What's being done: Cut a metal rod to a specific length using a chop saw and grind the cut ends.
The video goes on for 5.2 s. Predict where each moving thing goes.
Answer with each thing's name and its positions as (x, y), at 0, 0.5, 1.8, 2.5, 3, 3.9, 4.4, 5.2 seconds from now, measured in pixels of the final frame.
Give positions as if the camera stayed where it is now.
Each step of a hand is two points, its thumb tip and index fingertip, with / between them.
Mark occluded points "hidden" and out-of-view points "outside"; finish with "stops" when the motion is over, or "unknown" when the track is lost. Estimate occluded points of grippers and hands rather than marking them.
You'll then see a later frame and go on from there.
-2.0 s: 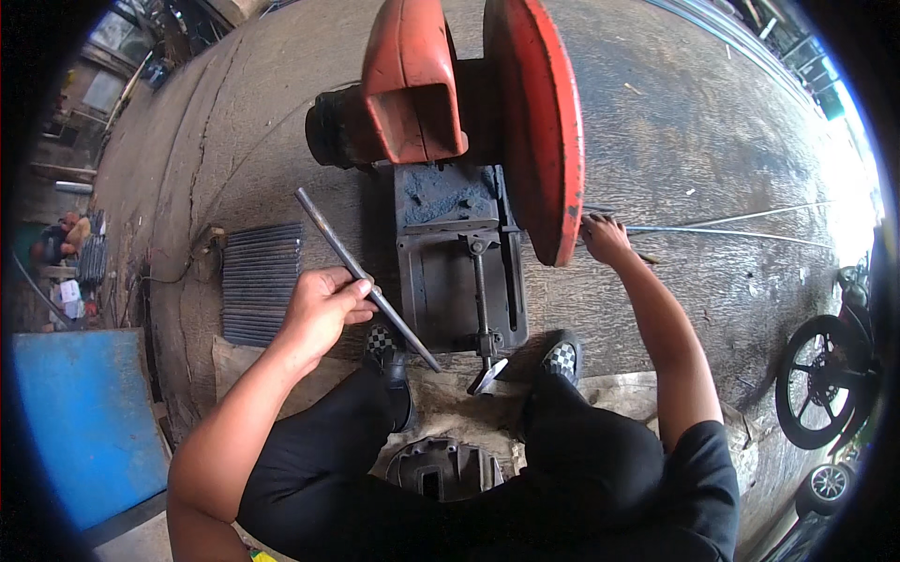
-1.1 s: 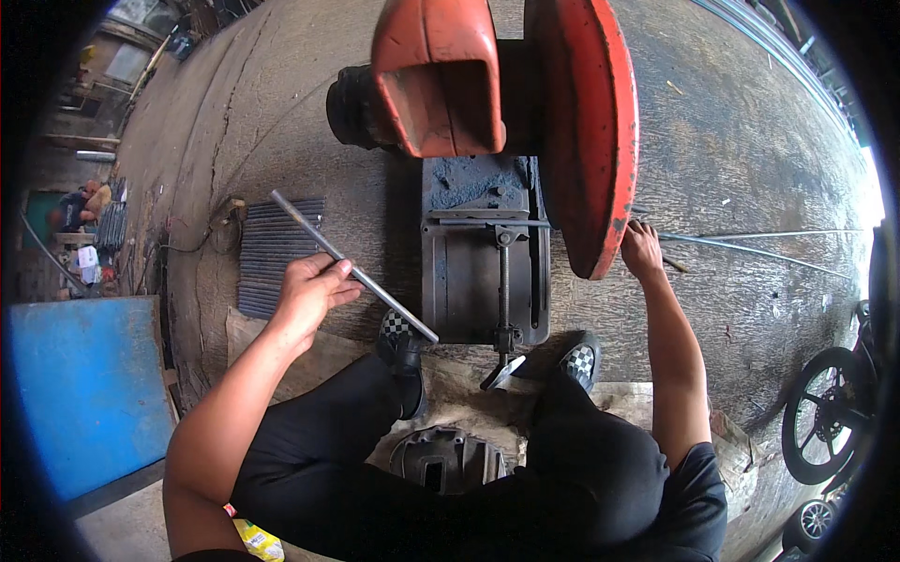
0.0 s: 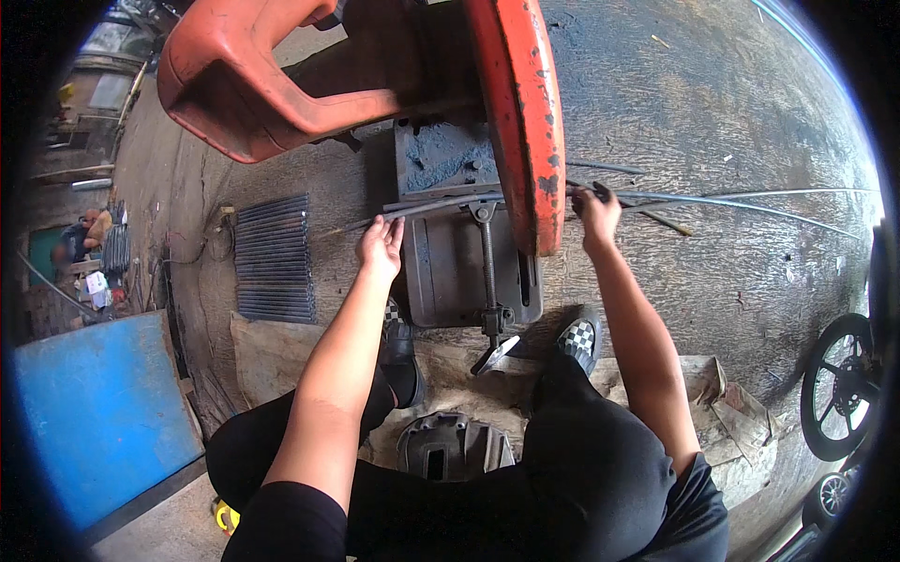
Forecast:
long metal rod: (633, 195) (632, 198) (612, 197) stops
left hand: (377, 216)/(384, 218) (394, 212)/(397, 215) (408, 208)/(401, 212) (413, 206)/(404, 212) stops
right hand: (582, 188)/(588, 184) (607, 188)/(612, 189) (581, 187)/(582, 191) (584, 185)/(583, 191) (587, 186)/(587, 192) stops

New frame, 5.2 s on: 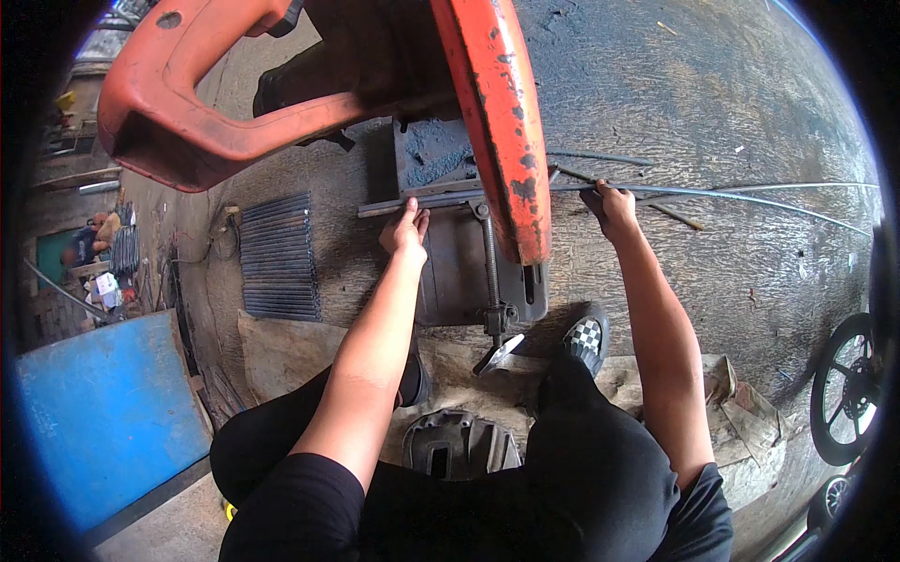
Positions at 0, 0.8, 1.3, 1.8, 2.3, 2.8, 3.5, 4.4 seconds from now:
long metal rod: (626, 188) (624, 188) (625, 188) (625, 188) (625, 188) (655, 189) (669, 193) (678, 205)
red chop saw head: (387, 70) (387, 70) (387, 70) (387, 70) (387, 70) (387, 70) (450, 78) (486, 256)
right hand: (598, 180)/(598, 186) (599, 180)/(595, 185) (597, 180)/(594, 184) (596, 180)/(595, 186) (598, 177)/(592, 184) outside outside (540, 283)/(552, 252)

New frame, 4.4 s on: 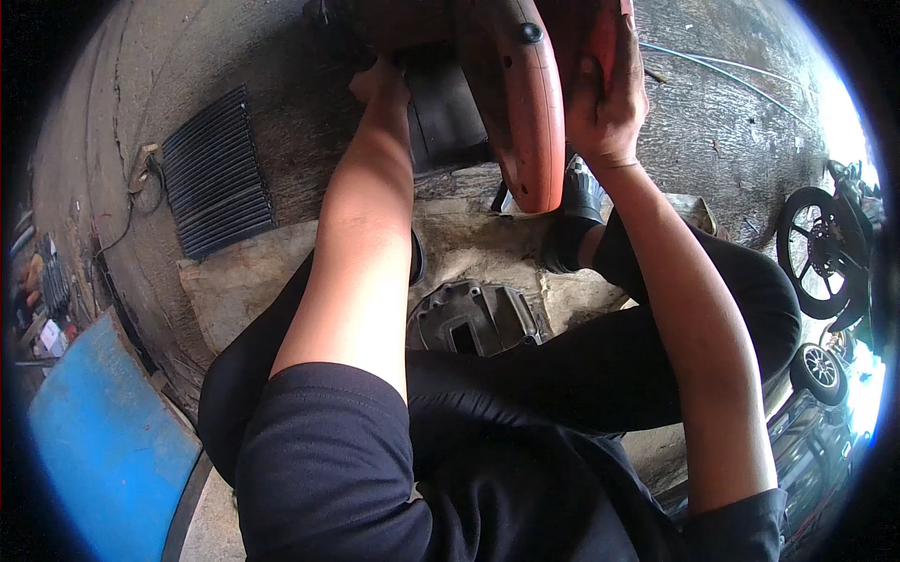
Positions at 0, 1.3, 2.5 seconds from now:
long metal rod: (655, 49) (606, 40) (655, 48)
red chop saw head: (506, 63) (429, 38) outside
left hand: (390, 46)/(385, 61) (356, 68)/(352, 76) (378, 54)/(372, 59)
right hand: (598, 62)/(624, 21) (550, 86)/(570, 45) unknown

